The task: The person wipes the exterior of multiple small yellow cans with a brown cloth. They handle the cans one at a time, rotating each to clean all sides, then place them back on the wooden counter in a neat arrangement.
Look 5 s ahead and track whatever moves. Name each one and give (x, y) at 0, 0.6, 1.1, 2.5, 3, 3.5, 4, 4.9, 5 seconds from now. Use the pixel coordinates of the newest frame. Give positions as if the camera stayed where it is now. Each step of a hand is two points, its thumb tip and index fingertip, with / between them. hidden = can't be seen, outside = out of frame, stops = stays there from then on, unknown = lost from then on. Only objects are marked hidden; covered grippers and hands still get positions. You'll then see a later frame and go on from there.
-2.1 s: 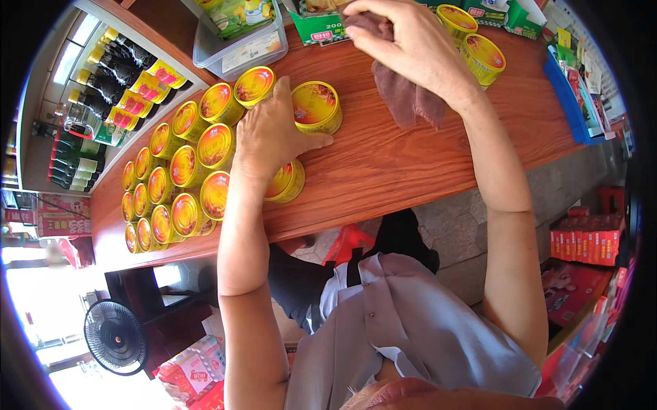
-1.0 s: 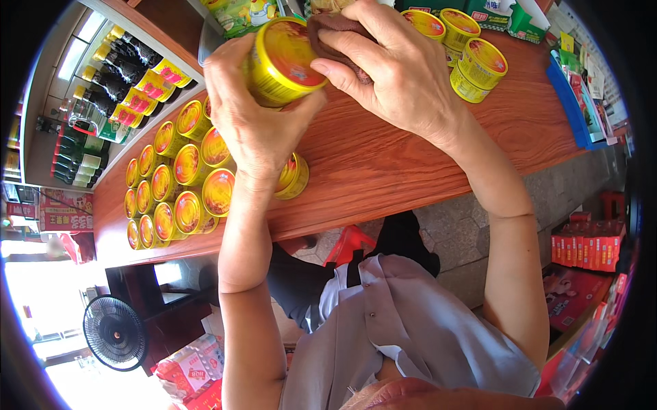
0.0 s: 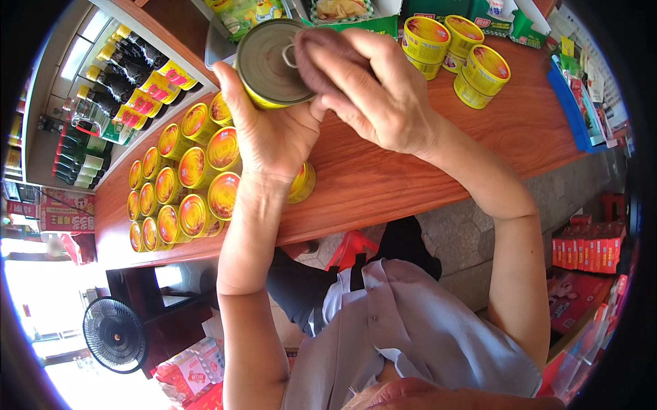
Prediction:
brown cloth: (326, 59) (306, 90) (393, 102) (323, 79) (342, 75) (400, 106) (404, 116) (315, 85) (313, 81)
small yellow can: (277, 64) (306, 71) (266, 67) (305, 77) (332, 76) (366, 68) (366, 68) (379, 54) (379, 54)
small yellow can: (265, 93) (265, 93) (265, 93) (265, 93) (265, 93) (265, 93) (295, 101) (304, 64) (307, 64)
left hand: (195, 75)/(274, 28) (244, 53)/(311, 49) (320, 76)/(228, 34) (342, 98)/(254, 20) (343, 104)/(288, 22) (301, 113)/(251, 68) (310, 111)/(271, 63) (319, 82)/(275, 40) (321, 84)/(281, 40)
right hand: (317, 98)/(308, 44) (317, 126)/(288, 84) (374, 17)/(364, 17) (318, 132)/(299, 86) (328, 102)/(312, 41) (355, 73)/(369, 49) (354, 61)/(366, 35) (315, 126)/(297, 81) (316, 122)/(296, 75)

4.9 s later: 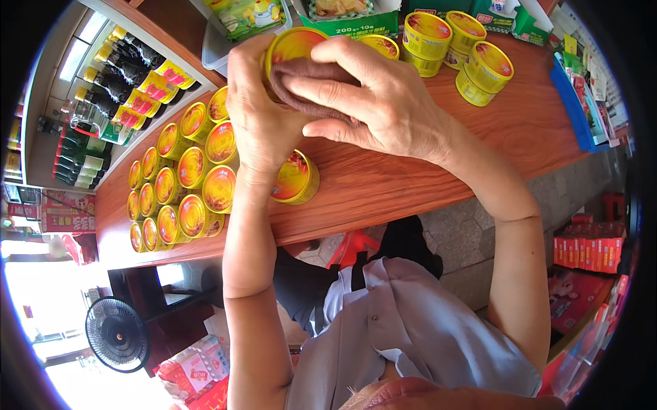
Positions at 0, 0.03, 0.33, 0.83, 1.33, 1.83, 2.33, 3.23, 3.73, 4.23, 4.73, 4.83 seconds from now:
brown cloth: (311, 84) (309, 80) (337, 44) (332, 42) (333, 40) (352, 37) (310, 81) (351, 64) (378, 126) (371, 131) (355, 71) (359, 69)
small yellow can: (298, 64) (300, 64) (291, 65) (294, 68) (292, 65) (271, 66) (271, 66) (273, 59) (307, 72) (302, 73) (330, 93) (334, 93)
left hand: (316, 80)/(270, 38) (319, 83)/(276, 39) (316, 82)/(266, 35) (322, 85)/(265, 40) (327, 84)/(260, 40) (267, 56)/(253, 35) (208, 58)/(285, 35) (289, 69)/(257, 33) (276, 83)/(314, 37) (294, 83)/(306, 43) (357, 125)/(313, 60) (358, 122)/(311, 57)
right hand: (312, 126)/(292, 81) (313, 122)/(292, 75) (315, 79)/(315, 26) (314, 97)/(302, 34) (317, 89)/(308, 30) (327, 82)/(310, 37) (307, 124)/(290, 75) (335, 84)/(320, 37) (354, 18)/(311, 9) (332, 45)/(307, 22) (330, 130)/(306, 40) (337, 144)/(307, 38)

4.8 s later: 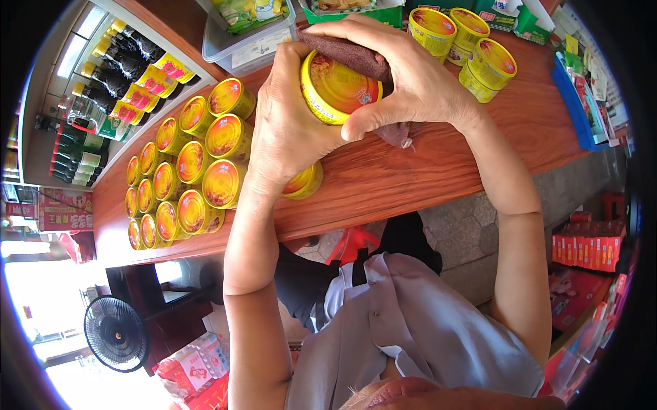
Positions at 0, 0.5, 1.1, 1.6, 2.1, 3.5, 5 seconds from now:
brown cloth: (364, 61) (423, 66) (409, 76) (370, 20) (312, 52) (333, 55) (370, 83)
small yellow can: (340, 85) (382, 11) (374, 31) (372, 33) (381, 30) stops
small yellow can: (302, 178) (302, 178) (302, 178) (302, 178) (296, 84) (300, 76) (299, 64)
left hand: (362, 115)/(315, 49) (317, 60)/(240, 14) (304, 52)/(272, 33) (333, 170)/(253, 115) (332, 100)/(269, 58) (269, 49)/(312, 49) (338, 82)/(271, 39)
right hand: (342, 137)/(312, 30) (375, 6)/outside (363, 30)/(385, 9) (353, 20)/(368, 6) (316, 84)/(309, 47) (318, 91)/(311, 38) (332, 43)/(314, 11)

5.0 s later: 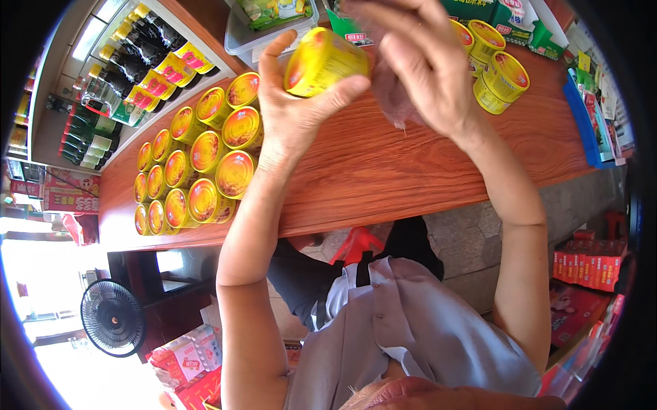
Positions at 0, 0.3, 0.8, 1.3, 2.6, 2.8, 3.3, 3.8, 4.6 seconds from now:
brown cloth: (392, 87) (384, 119) (375, 135) (349, 67) (369, 92) (370, 92) (462, 110) (470, 118) (390, 136)
small yellow can: (326, 64) (345, 82) (337, 71) (315, 63) (335, 78) (337, 76) (446, 99) (459, 97) (467, 99)
small yellow can: (246, 91) (246, 91) (246, 91) (246, 91) (246, 91) (246, 91) (251, 90) (254, 89) (299, 95)
left hand: (361, 84)/(297, 37) (386, 122)/(312, 31) (368, 104)/(322, 42) (289, 51)/(330, 43) (360, 99)/(299, 27) (358, 93)/(303, 24) (307, 104)/(254, 54) (283, 108)/(242, 72) (322, 111)/(280, 43)
right hand: (359, 46)/(343, 14) (367, 49)/(330, 32) (344, 80)/(332, 35) (327, 110)/(311, 53) (337, 106)/(356, 68) (335, 108)/(343, 60) (435, 111)/(451, 84) (452, 104)/(468, 85) (346, 109)/(345, 85)

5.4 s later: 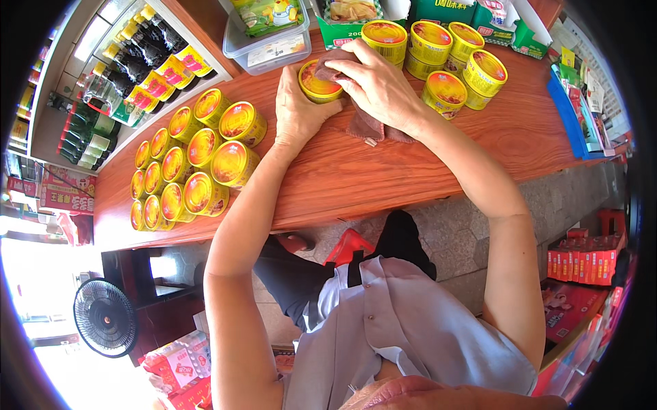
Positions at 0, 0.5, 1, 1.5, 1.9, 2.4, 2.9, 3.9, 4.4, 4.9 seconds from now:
brown cloth: (364, 118) (335, 74) (361, 116) (371, 115) (375, 115) (387, 109) (370, 105) (345, 63) (312, 114) (335, 98)
small yellow can: (320, 81) (323, 80) (280, 58) (318, 78) (329, 78) (349, 68) (331, 82) (336, 92) (313, 76) (296, 72)
left hand: (344, 101)/(307, 69) (339, 95)/(313, 45) (302, 58)/(277, 45) (314, 90)/(325, 58) (322, 88)/(333, 58) (333, 83)/(348, 58) (341, 94)/(339, 52) (299, 57)/(356, 69) (261, 46)/(328, 57) (249, 47)/(310, 47)
right hand: (342, 78)/(329, 59) (339, 85)/(327, 63) (341, 84)/(333, 64) (344, 56)/(335, 48) (348, 44)/(334, 39) (359, 35)/(348, 35) (349, 51)/(338, 33) (335, 82)/(332, 64) (330, 126)/(301, 110) (341, 103)/(330, 72)

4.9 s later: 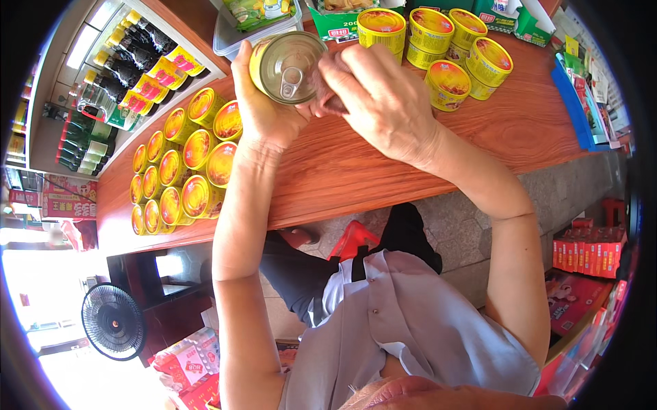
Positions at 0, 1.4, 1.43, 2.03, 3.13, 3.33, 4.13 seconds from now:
brown cloth: (331, 92) (445, 143) (455, 142) (476, 147) (475, 150) (413, 108) (324, 52)
small yellow can: (287, 68) (419, 72) (433, 64) (454, 68) (442, 69) (447, 66) (447, 66)
small yellow can: (230, 121) hidden hidden (259, 114) (310, 101) (318, 90) (315, 70)
left hand: (236, 44)/(302, 40) (312, 90)/(254, 38) (291, 80)/(235, 44) (269, 119)/(251, 74) (324, 131)/(288, 83) (339, 112)/(295, 71) (331, 84)/(305, 40)
right hand: (337, 98)/(323, 66) (398, 103)/(426, 37) (413, 90)/(444, 33) (439, 80)/(474, 49) (435, 86)/(454, 70) (373, 48)/(385, 39) (321, 64)/(315, 49)

